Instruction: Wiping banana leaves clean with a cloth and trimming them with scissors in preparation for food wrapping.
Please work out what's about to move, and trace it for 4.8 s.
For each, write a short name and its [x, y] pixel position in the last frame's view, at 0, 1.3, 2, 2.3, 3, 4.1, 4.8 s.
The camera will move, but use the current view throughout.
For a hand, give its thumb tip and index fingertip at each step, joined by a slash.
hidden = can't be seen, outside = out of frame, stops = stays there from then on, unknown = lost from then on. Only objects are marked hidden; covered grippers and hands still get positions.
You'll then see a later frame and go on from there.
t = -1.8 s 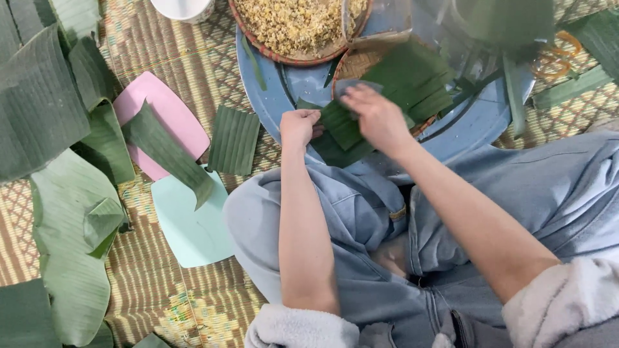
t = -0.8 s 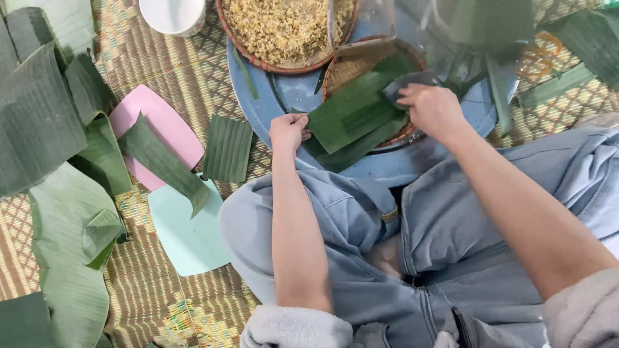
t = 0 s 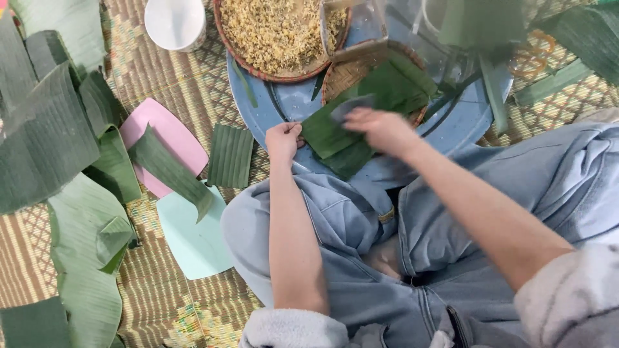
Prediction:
small grey cloth: [350, 107] [357, 95] [391, 69] [355, 98] [443, 73] [344, 102] [337, 106]
dark green banana leaf piece: [363, 107] [350, 114] [349, 112] [348, 114] [349, 106] [366, 103] [373, 103]
left hand: [298, 127]/[298, 125] [300, 123]/[293, 124] [300, 122]/[294, 124] [299, 124]/[293, 125] [308, 153]/[303, 118] [316, 124]/[314, 115] [317, 110]/[313, 119]
right hand: [372, 132]/[346, 125] [364, 112]/[349, 104] [403, 99]/[388, 80] [375, 110]/[355, 102] [449, 79]/[444, 68] [358, 125]/[337, 110] [344, 130]/[324, 117]

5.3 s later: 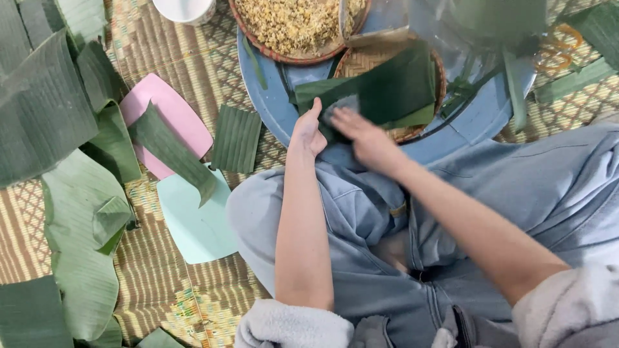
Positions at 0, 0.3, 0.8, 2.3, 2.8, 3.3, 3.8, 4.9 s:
small grey cloth: [339, 108] [334, 111] [343, 126] [407, 67] [394, 57] [368, 68] [349, 103] [333, 117]
dark green banana leaf piece: [377, 92] [378, 92] [369, 89] [365, 100] [356, 103] [345, 108] [361, 87] [366, 91]
left hand: [314, 99]/[321, 103] [309, 101]/[325, 105] [310, 85]/[327, 90] [328, 126]/[328, 106] [317, 108]/[312, 111] [316, 110]/[307, 115] [310, 111]/[307, 114] [313, 110]/[312, 114]
right hand: [363, 139]/[330, 118] [349, 143]/[317, 123] [366, 135]/[337, 139] [416, 96]/[393, 77] [404, 91]/[380, 68] [384, 100]/[356, 80] [369, 130]/[343, 110] [351, 129]/[327, 123]

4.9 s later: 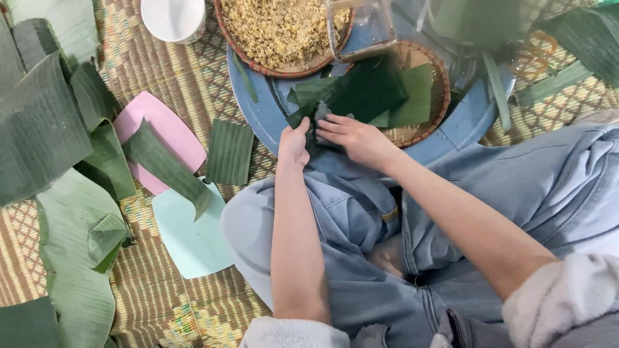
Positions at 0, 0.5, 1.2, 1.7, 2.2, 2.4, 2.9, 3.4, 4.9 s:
small grey cloth: [324, 123] [329, 121] [444, 48] outside outside [454, 95] [425, 86] [340, 116] [344, 85]
dark green banana leaf piece: [356, 97] [353, 97] [363, 87] outside outside outside stops
green banana leaf strip: [408, 99] [408, 99] [408, 99] [361, 100] [340, 112] [357, 111] [355, 105] [362, 108] [371, 95]
left hand: [304, 116]/[304, 120] [302, 115]/[300, 120] [301, 101]/[309, 83] [383, 139]/[381, 132] [368, 156]/[357, 150] [317, 108]/[317, 106] [314, 120]/[303, 117] [305, 125]/[305, 119] [344, 118]/[331, 94]
right hand: [342, 134]/[318, 129] [351, 135]/[322, 132] [386, 98]/[371, 91] outside outside [435, 51]/[445, 56] [422, 70]/[434, 65] [362, 129]/[335, 116] [369, 100]/[349, 76]

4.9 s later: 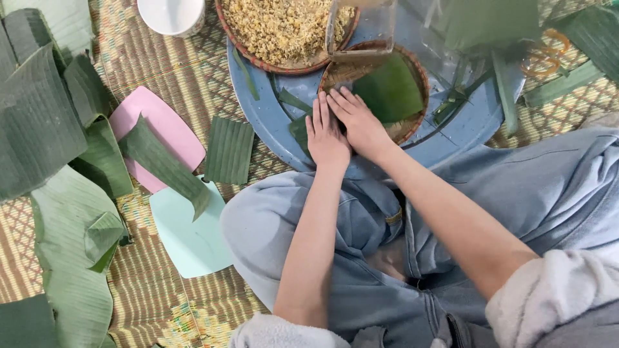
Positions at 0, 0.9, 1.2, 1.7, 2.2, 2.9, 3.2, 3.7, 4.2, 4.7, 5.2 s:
small grey cloth: [342, 89] [375, 71] [373, 53] [351, 83] [339, 91] [357, 98] [359, 105] [366, 92] [359, 91] [460, 80] [496, 69]
green banana leaf strip: [369, 100] [320, 133] [320, 134] [311, 141] [309, 142] [317, 137] [323, 129] [324, 135] [322, 135] [326, 135] [396, 81]
left hand: [342, 122]/[329, 98] [361, 127]/[337, 96] [363, 126]/[336, 96] [360, 133]/[336, 99] [357, 125]/[335, 97] [363, 137]/[349, 93] [365, 138]/[351, 83] [364, 138]/[349, 82] [363, 137]/[346, 90] [387, 90]/[384, 87] [303, 25]/[290, 13]
right hand: [367, 104]/[348, 80] [384, 104]/[357, 78] [389, 91]/[355, 71] [367, 111]/[336, 100] [353, 116]/[328, 104] [376, 109]/[356, 101] [386, 113]/[360, 105] [389, 107]/[366, 88] [383, 112]/[359, 92] [485, 73]/[461, 63] [526, 35]/[520, 20]

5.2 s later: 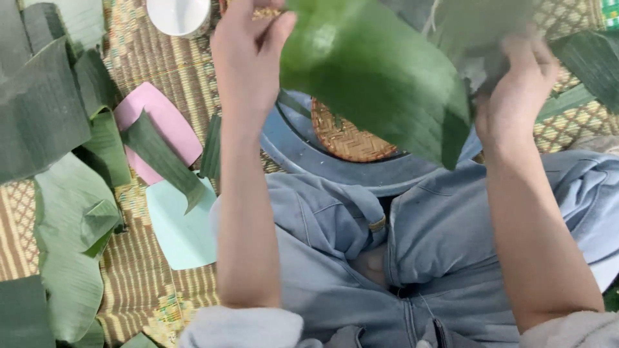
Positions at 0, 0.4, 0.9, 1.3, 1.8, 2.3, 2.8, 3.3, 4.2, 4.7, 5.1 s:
small grey cloth: [480, 73] [357, 86] [338, 106] [337, 103] [371, 88] [360, 83] [352, 96] [372, 90] [369, 83] [353, 86] [363, 80]
green banana leaf strip: [377, 77] [344, 112] [371, 104] [375, 103] [368, 107] [372, 112] [366, 112] [353, 114] [356, 112] [313, 132] [319, 126]
left hand: [290, 19]/[278, 5] [297, 127]/[294, 123] [308, 120]/[305, 119] [311, 119]/[309, 119] [313, 119]/[309, 119] [309, 122]/[307, 121] [307, 122]/[304, 122] [317, 107]/[308, 85] [346, 127]/[332, 101] [353, 132]/[339, 105] [354, 132]/[338, 104]
right hand: [510, 42]/[503, 27] [379, 95]/[355, 81] [340, 120]/[330, 105] [351, 113]/[334, 105] [386, 101]/[368, 88] [374, 101]/[354, 89] [367, 110]/[345, 98] [383, 100]/[366, 86] [383, 100]/[363, 87] [363, 100]/[345, 84] [378, 95]/[356, 83]

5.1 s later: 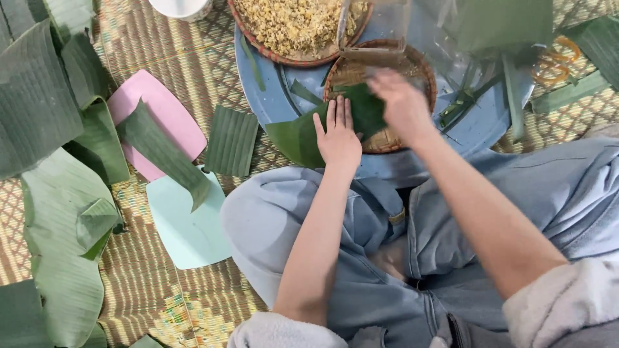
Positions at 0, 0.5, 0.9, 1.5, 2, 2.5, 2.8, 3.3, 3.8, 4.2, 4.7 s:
small grey cloth: [375, 76] [349, 90] [367, 94] [383, 87] [390, 88] [372, 101] [386, 96] [364, 107] [330, 129] [366, 96] [414, 83]
green banana leaf strip: [327, 124] [322, 129] [327, 125] [330, 124] [329, 123] [340, 118] [350, 108] [359, 92] [362, 92] [358, 95] [352, 97]
left hand: [363, 130]/[347, 102] [355, 124]/[345, 99] [365, 130]/[347, 97] [379, 111]/[373, 75] [380, 111]/[375, 74] [321, 79]/[322, 56] [311, 125]/[294, 121] [313, 114]/[300, 110] [317, 127]/[308, 118] stops
right hand: [390, 92]/[368, 80] [375, 105]/[349, 93] [393, 103]/[370, 93] [402, 95]/[375, 89] [410, 100]/[390, 90] [400, 119]/[377, 109] [407, 105]/[383, 99] [387, 119]/[366, 116] [347, 139]/[327, 137] [389, 114]/[367, 107] [430, 104]/[410, 91]

